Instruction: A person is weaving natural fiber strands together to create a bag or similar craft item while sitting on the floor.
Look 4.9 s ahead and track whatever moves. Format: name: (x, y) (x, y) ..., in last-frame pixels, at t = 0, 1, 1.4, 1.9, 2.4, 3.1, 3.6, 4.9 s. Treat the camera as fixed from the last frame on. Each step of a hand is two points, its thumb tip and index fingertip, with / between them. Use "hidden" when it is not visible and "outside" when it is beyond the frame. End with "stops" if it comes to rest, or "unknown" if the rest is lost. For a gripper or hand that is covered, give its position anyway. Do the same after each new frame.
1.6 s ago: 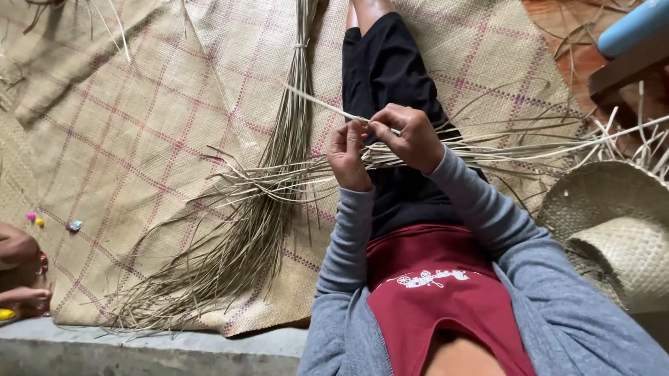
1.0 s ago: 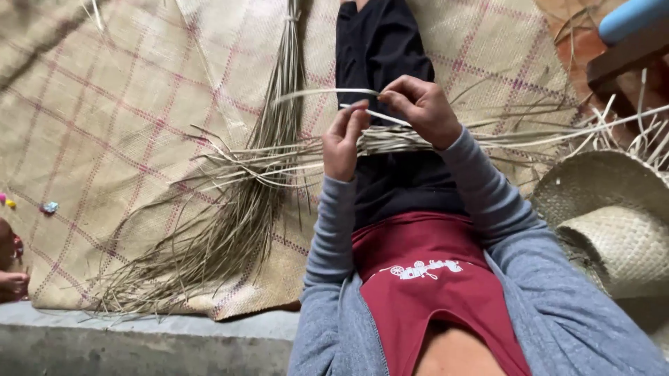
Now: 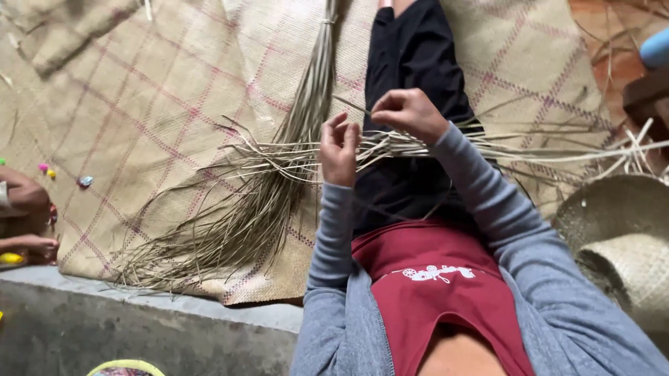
single long fiber strand: (358, 109) (402, 133) (435, 117) (430, 181) (408, 178) (462, 125) (460, 86) (423, 168)
left hand: (356, 126)/(346, 115) (319, 125)/(325, 126) (356, 135)/(364, 131) (421, 187)/(424, 182) (371, 159)/(376, 154) (256, 123)/(256, 122) (217, 154)/(219, 157) (429, 205)/(411, 176)
right hand: (374, 121)/(374, 113) (491, 61)/(494, 62) (545, 66)/(581, 43) (432, 177)/(433, 174) (448, 210)/(447, 218) unknown

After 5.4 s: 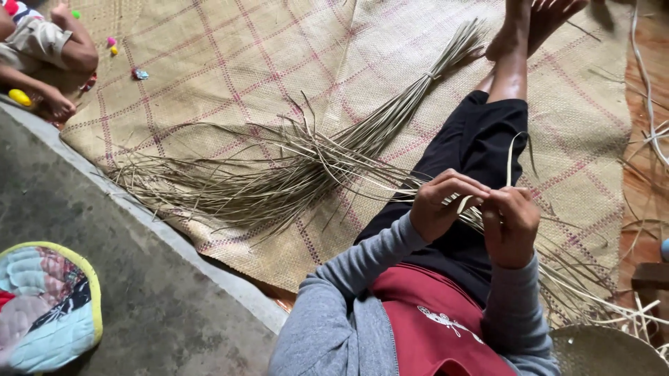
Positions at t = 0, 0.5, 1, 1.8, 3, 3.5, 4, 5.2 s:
single long fiber strand: (491, 195) (461, 179) (458, 175) (465, 163) (459, 180) (458, 147) (475, 184) (452, 168)
left hand: (478, 203)/(482, 197) (359, 178)/(356, 174) (243, 144)/(245, 146) (431, 170)/(433, 153) (453, 181)/(449, 173) (404, 149)/(407, 146) (465, 190)/(469, 175) (372, 162)/(373, 173)
right hand: (487, 209)/(483, 195) (557, 190)/(548, 185) (636, 198)/(626, 199) (491, 182)/(482, 180) (496, 201)/(491, 191) (570, 190)/(569, 202) (503, 193)/(492, 182) (540, 168)/(530, 162)

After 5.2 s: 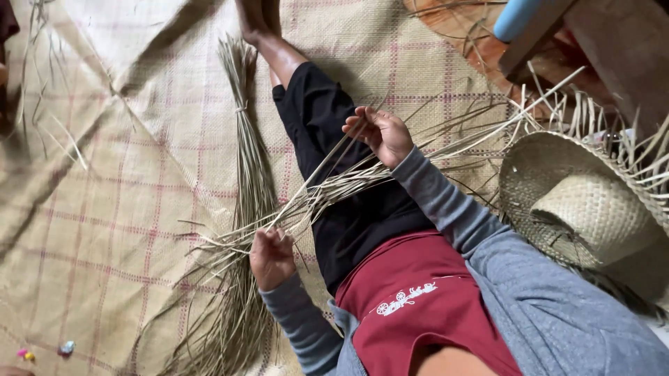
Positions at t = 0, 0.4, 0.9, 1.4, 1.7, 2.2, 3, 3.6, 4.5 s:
single long fiber strand: (316, 174) (319, 173) (333, 170) (330, 154) (310, 198) (335, 191) (330, 206) (336, 175) (296, 217)
left hand: (258, 232)/(269, 239) (246, 244)/(259, 243) (276, 217)/(281, 221) (302, 203)/(292, 187) (319, 205)/(308, 190) (335, 202)/(326, 192) (330, 216)/(326, 215) (275, 264)/(273, 263) (302, 221)/(297, 213)
right hand: (370, 108)/(359, 112) (377, 112)/(366, 114) (407, 99)/(400, 102) (400, 107)/(435, 79) (326, 201)/(314, 198) (344, 193)/(339, 185) (336, 192)/(334, 195) (407, 73)/(412, 79) (293, 219)/(293, 217)

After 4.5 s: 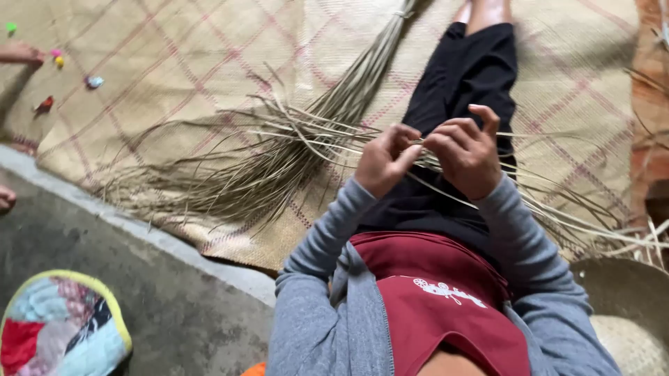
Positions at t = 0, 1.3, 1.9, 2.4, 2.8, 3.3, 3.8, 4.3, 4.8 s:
single long fiber strand: (420, 142) (433, 115) (442, 133) (446, 139) (437, 156) (436, 164) (435, 167) (437, 171) (424, 141)
left hand: (416, 150)/(417, 139) (288, 110)/(279, 120) (431, 130)/(426, 133) (444, 140)/(440, 138) (422, 149)/(418, 160) (418, 165)/(424, 163) (419, 168)/(416, 173) (418, 174)/(422, 173) (399, 155)/(400, 157)
right hand: (427, 142)/(423, 141) (475, 122)/(476, 126) (459, 134)/(462, 137) (453, 140)/(454, 141) (450, 158)/(452, 161) (453, 170)/(452, 166) (453, 167)/(452, 173) (453, 162)/(455, 163) (443, 138)/(445, 136)

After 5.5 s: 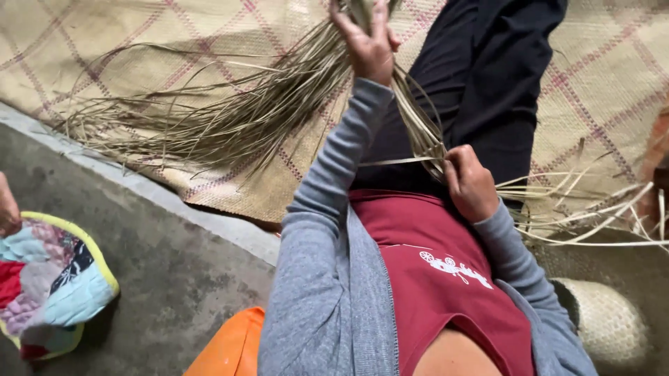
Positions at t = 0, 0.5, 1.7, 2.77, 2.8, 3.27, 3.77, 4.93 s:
partly woven bunch of fiber strands: (439, 160) (422, 150) (411, 137) (414, 132) (414, 133) (413, 136) (416, 131) (393, 229)
single long fiber strand: (408, 161) (419, 139) (415, 131) (418, 129) (419, 130) (439, 113) hidden (424, 154)
left hand: (384, 9)/outside (403, 100)/(404, 93) (397, 147)/(395, 143) (405, 141)/(403, 141) (406, 140)/(403, 141) (402, 139)/(399, 145) (406, 138)/(404, 138) (439, 176)/(448, 162)
right hand: (445, 163)/(448, 157) (445, 136)/(449, 136) (421, 127)/(423, 124) (425, 127)/(426, 121) (425, 127)/(426, 121) (488, 68)/(500, 66) unknown

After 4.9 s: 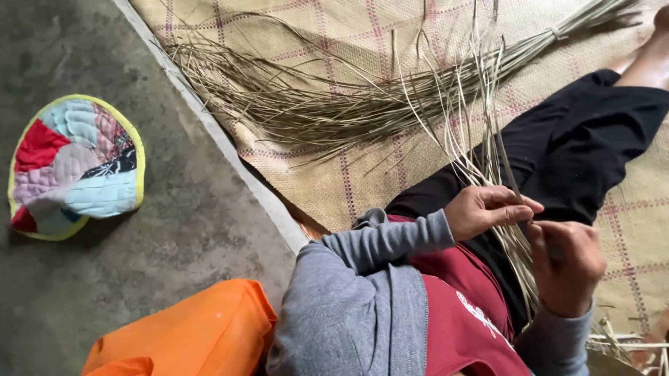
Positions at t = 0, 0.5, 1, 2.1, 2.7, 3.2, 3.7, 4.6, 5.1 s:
partly woven bunch of fiber strands: (504, 222) (504, 222) (504, 222) (515, 130) (498, 136) stops
single long fiber strand: (517, 193) (523, 164) (470, 96) outside hidden hidden hidden hidden hidden
left hand: (524, 216)/(535, 211) (413, 91)/(416, 92) (255, 5)/outside outside (501, 21)/(491, 27) (509, 23)/(500, 27) (507, 25)/(501, 24) (505, 24)/(507, 14) (519, 28)/(513, 27)
right hand: (531, 229)/(537, 228) (635, 247)/(646, 248) outside (436, 98)/(460, 73) (527, 64)/(530, 58) (525, 60)/(524, 54) (526, 63)/(528, 59) (527, 69)/(530, 63) (515, 80)/(520, 72)

